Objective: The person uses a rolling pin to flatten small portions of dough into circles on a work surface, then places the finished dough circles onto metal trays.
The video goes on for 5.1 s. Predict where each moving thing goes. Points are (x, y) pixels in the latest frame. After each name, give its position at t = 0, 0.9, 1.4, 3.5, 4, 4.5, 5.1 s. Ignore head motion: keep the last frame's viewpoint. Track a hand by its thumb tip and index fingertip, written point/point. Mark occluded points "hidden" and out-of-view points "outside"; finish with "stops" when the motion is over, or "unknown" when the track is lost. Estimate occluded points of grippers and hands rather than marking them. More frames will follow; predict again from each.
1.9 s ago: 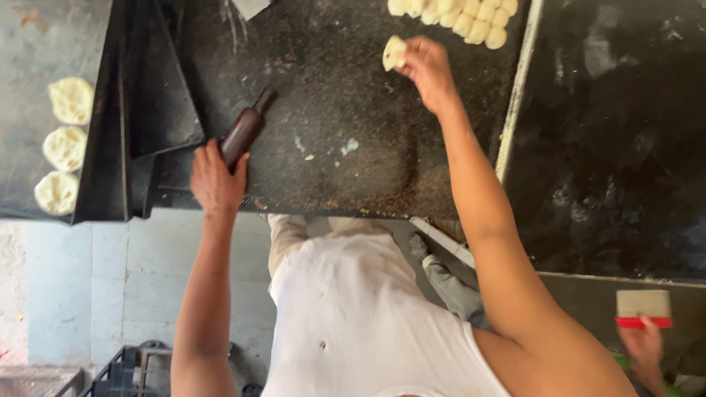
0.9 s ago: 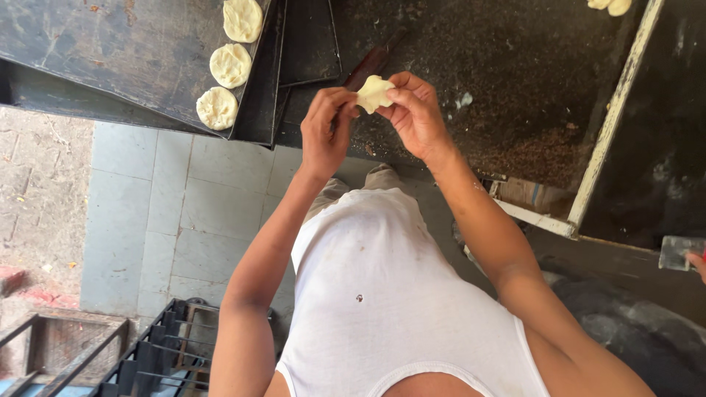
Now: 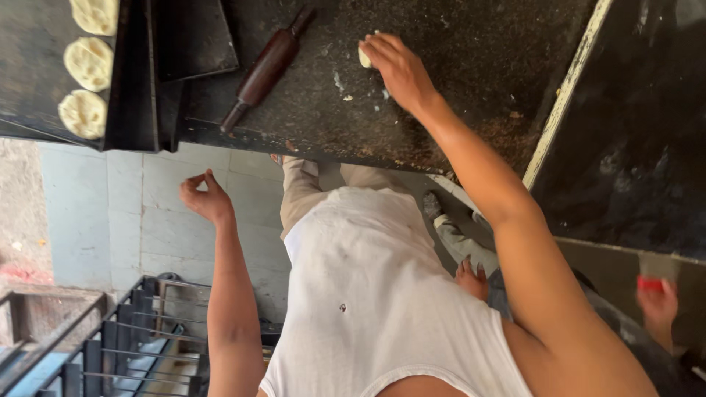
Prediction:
dark wooden rolling pin: (267, 68) (267, 68) (267, 68) (251, 84) (284, 72) (282, 76) (286, 54)
pale dough piece: (366, 54) (348, 70) (338, 75) hidden outside stops
left hand: (206, 170)/(199, 172) (233, 151)/(226, 150) (280, 197)/(259, 197) (281, 103)/(253, 81) (279, 101)/(257, 76) (278, 98)/(247, 77) (279, 82)/(247, 57)
right hand: (378, 63)/(368, 41) (339, 117)/(346, 63) (358, 69)/(352, 52) unknown

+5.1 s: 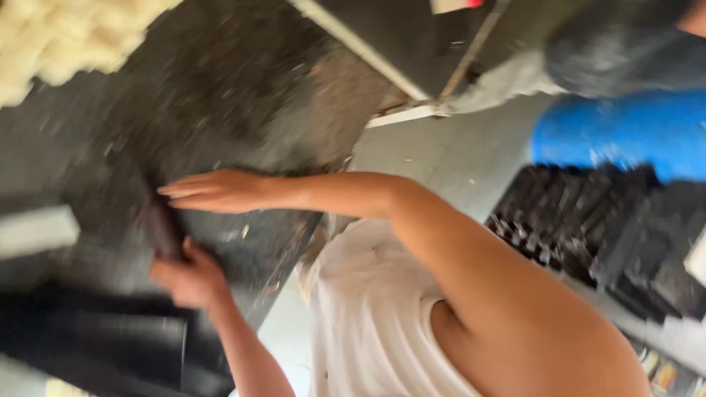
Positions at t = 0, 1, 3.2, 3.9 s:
dark wooden rolling pin: (162, 226) (164, 239) (160, 261) (151, 270)
left hand: (189, 237)/(154, 253) (177, 238)/(145, 247) (186, 266)/(160, 284) (188, 270)/(150, 291)
right hand: (196, 199)/(180, 194) (163, 200)/(154, 194) (141, 144)/(128, 139) (205, 242)/(166, 217)

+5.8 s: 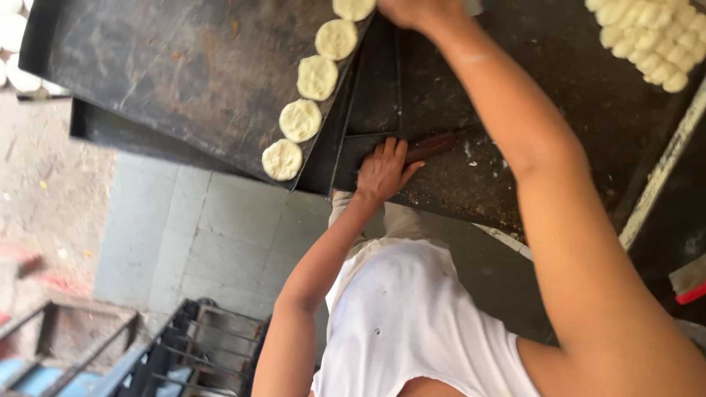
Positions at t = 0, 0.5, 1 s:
dark wooden rolling pin: (419, 149) (426, 138) (431, 139)

